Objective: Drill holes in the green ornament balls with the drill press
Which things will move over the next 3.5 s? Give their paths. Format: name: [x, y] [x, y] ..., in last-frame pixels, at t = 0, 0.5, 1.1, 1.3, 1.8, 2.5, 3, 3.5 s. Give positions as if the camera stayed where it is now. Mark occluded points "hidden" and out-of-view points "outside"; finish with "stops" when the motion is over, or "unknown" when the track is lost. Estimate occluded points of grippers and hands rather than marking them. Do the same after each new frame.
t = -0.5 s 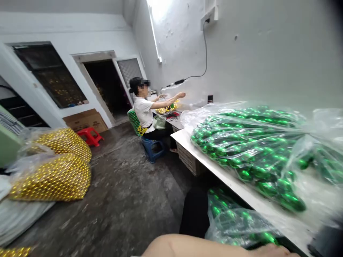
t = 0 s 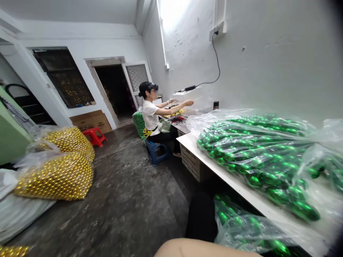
clear open bag of green balls: [247, 230] [247, 230] outside outside outside outside outside outside

